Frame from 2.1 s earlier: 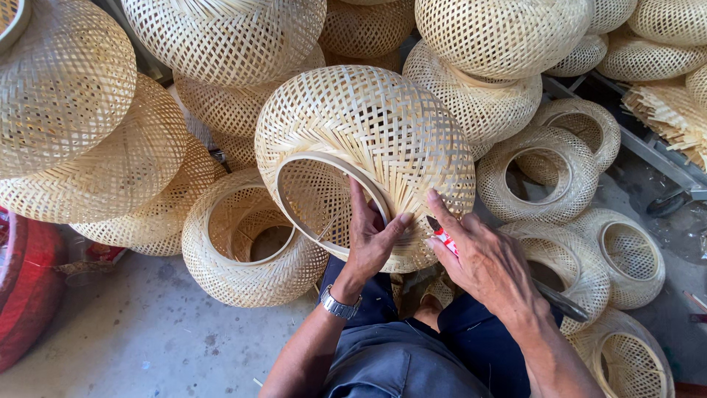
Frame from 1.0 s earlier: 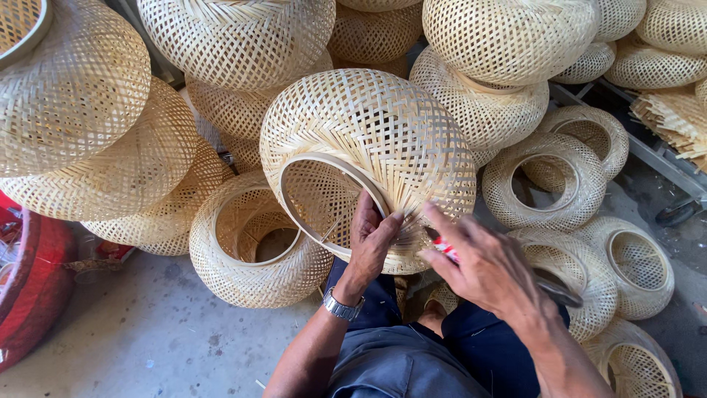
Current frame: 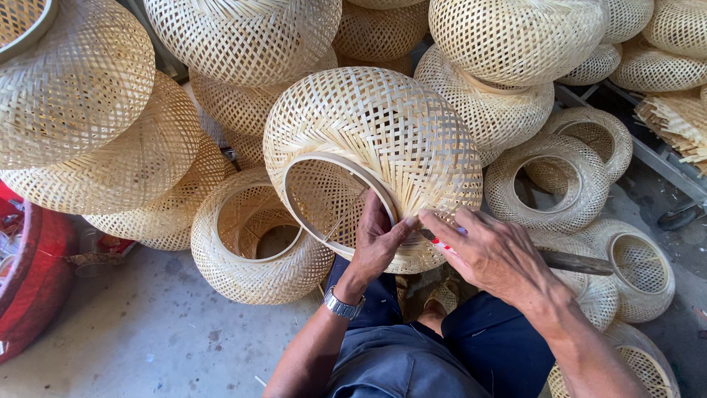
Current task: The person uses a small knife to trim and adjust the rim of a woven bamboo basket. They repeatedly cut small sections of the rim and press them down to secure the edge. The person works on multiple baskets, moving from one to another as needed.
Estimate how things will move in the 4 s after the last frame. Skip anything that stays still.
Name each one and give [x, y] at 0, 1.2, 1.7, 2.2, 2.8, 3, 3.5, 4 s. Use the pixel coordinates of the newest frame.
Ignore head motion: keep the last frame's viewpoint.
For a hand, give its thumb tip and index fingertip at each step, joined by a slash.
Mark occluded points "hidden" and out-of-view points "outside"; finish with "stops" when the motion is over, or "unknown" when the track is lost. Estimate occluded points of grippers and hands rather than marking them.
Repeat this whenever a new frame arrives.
woven bamboo basket: [372, 169] [386, 176] [407, 187] [401, 167] [433, 186] [433, 188] [437, 180] [417, 157]
small knife with red-and-white wrapped wooden handle: [508, 252] [514, 251] [526, 279] [520, 251] [540, 268] [534, 279] [545, 291] [524, 307]
left hand: [414, 219]/[398, 177] [426, 212]/[424, 211] [353, 184]/[366, 177] [425, 186]/[422, 177] [426, 193]/[427, 181] [426, 172]/[427, 168] [422, 156]/[427, 147] [447, 188]/[442, 165]
right hand: [442, 251]/[426, 213] [464, 228]/[499, 178] [486, 250]/[518, 205] [470, 222]/[536, 172] [488, 237]/[551, 196] [484, 246]/[549, 208] [525, 256]/[550, 230] [540, 245]/[517, 240]

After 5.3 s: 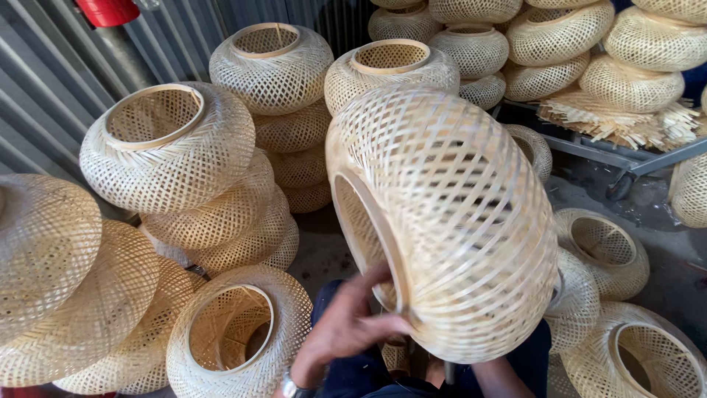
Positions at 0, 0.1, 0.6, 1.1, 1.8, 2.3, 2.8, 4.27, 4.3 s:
woven bamboo basket: [442, 221] [435, 223] [382, 201] [368, 213] [355, 215] [349, 216] [340, 219] [292, 240] [291, 239]
small knife with red-and-white wrapped wooden handle: hidden hidden [507, 270] [490, 280] [479, 276] [473, 261] [465, 255] [432, 268] [431, 267]
left hand: [416, 333]/[401, 253] [316, 266]/[323, 223] [270, 258]/[297, 238] [283, 268]/[298, 252] [271, 274]/[293, 257] [245, 289]/[274, 260] [242, 285]/[269, 256] [222, 324]/[250, 291] [221, 325]/[249, 292]
right hand: [461, 268]/[448, 272] [472, 258]/[463, 259] [494, 256]/[503, 210] [458, 285]/[485, 218] [437, 272]/[473, 208] [433, 240]/[454, 198] [428, 229]/[442, 198] [410, 239]/[415, 221] [409, 239]/[414, 221]

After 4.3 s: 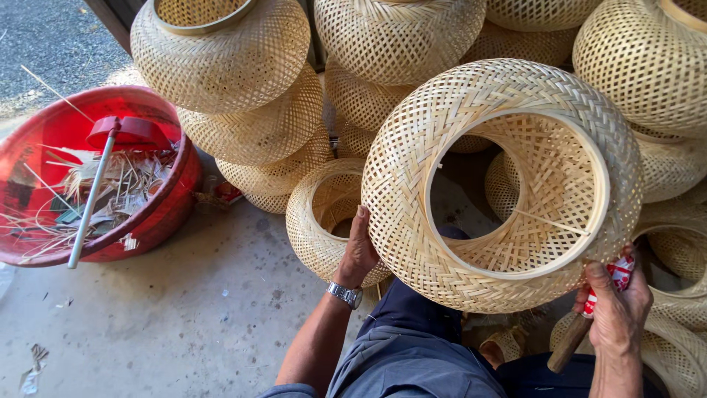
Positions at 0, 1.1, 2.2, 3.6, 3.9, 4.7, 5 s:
woven bamboo basket: [503, 185] [319, 184] [403, 214] stops
woven bamboo basket: [661, 356] [661, 356] [661, 356] [598, 333] [596, 364] [591, 245] [557, 245]
small knife with red-and-white wrapped wooden handle: [592, 306] [423, 245] [485, 321] outside outside [597, 387] outside
left hand: [361, 208]/[390, 198] [243, 200]/[265, 191] [374, 314]/[358, 274] [363, 343]/[360, 322] [357, 337]/[355, 316] [556, 198]/[575, 216] [569, 201]/[578, 206]
right hand: [594, 265]/[607, 250] [397, 203]/[405, 207] [496, 277]/[468, 271] [567, 378]/[571, 350] [562, 388]/[578, 361] [557, 361]/[538, 324] [517, 389]/[517, 335]

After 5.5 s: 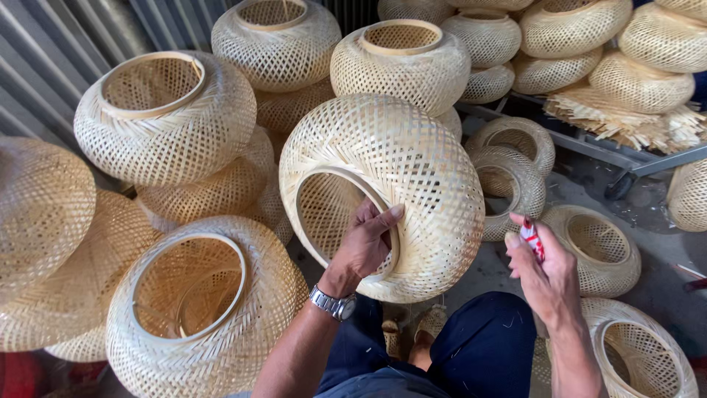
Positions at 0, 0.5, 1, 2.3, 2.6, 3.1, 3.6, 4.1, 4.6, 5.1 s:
woven bamboo basket: [381, 197] [412, 192] [412, 202] [412, 206] [409, 207] [402, 197] [389, 195] [399, 206] [410, 208] [399, 193]
small knife with red-and-white wrapped wooden handle: [544, 269] [529, 266] [556, 249] [541, 218] [523, 239] [520, 260] [484, 252] [525, 226] [538, 247] [541, 255]
left hand: [399, 209]/[405, 186] [412, 226]/[424, 207] [409, 224]/[408, 202] [394, 236]/[399, 212] [360, 203]/[383, 221] [372, 193]/[380, 183] [380, 202]/[382, 194] [375, 224]/[396, 228] [376, 186]/[389, 185] [407, 188]/[400, 166]
right hand: [513, 238]/[514, 217] [472, 253]/[508, 196] [491, 237]/[485, 205] [484, 212]/[502, 158] [468, 237]/[483, 176] [464, 238]/[479, 205] [431, 228]/[448, 206] [472, 218]/[490, 163] [482, 242]/[502, 184] [504, 229]/[520, 192]

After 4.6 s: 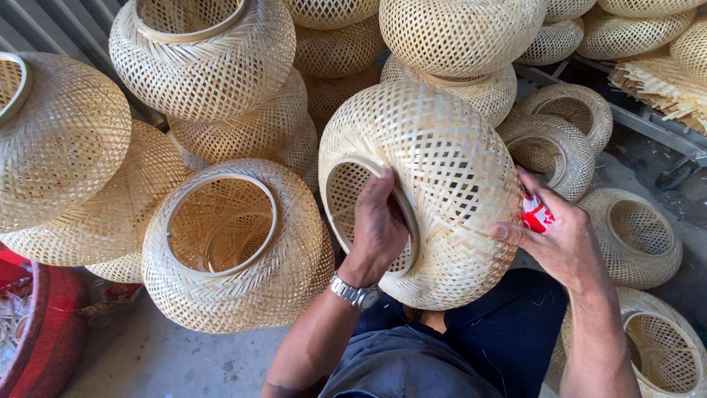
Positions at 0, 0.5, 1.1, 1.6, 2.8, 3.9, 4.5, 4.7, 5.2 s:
woven bamboo basket: [420, 195] [410, 178] [406, 174] [404, 179] [431, 186] [432, 175] [431, 188] [436, 185] [426, 197]
small knife with red-and-white wrapped wooden handle: [552, 238] [555, 245] [515, 269] [537, 263] [600, 270] [595, 283] [580, 282] [606, 250] [626, 274]
left hand: [386, 171]/[398, 170] [418, 174]/[411, 151] [412, 169]/[401, 152] [421, 175]/[410, 158] [462, 177]/[450, 158] [460, 176]/[450, 154] [463, 179]/[452, 161] [462, 181]/[452, 162] [476, 198]/[460, 159]
right hand: [493, 231]/[517, 172] [517, 218]/[535, 180] [483, 246]/[493, 205] [481, 232]/[500, 185] [522, 232]/[506, 186] [512, 236]/[537, 170] [518, 230]/[526, 187] [566, 212]/[577, 171] [526, 238]/[530, 197]

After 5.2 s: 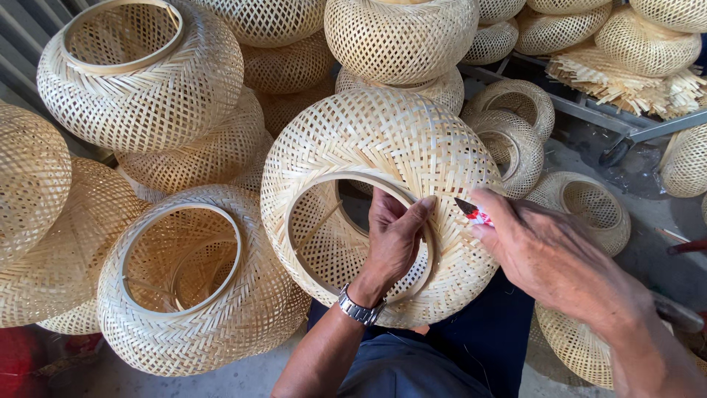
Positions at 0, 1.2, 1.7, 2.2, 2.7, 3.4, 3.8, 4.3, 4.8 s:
woven bamboo basket: [382, 206] [350, 207] [353, 210] [361, 205] [357, 204] [359, 208] [358, 208] [362, 204] [374, 214]
small knife with red-and-white wrapped wooden handle: [569, 260] [540, 263] [547, 265] [525, 268] [520, 270] [520, 273] [520, 275] [516, 274] [538, 268]
left hand: [429, 202]/[411, 166] [429, 227]/[396, 174] [421, 221]/[390, 173] [421, 214]/[391, 176] [423, 215]/[393, 177] [425, 217]/[396, 180] [423, 216]/[395, 179] [423, 213]/[400, 183] [408, 204]/[384, 164]
right hand: [479, 236]/[478, 196] [454, 245]/[464, 230] [450, 236]/[459, 221] [440, 240]/[440, 181] [434, 239]/[430, 181] [436, 239]/[432, 183] [435, 238]/[429, 185] [445, 237]/[429, 191] [549, 198]/[550, 158]

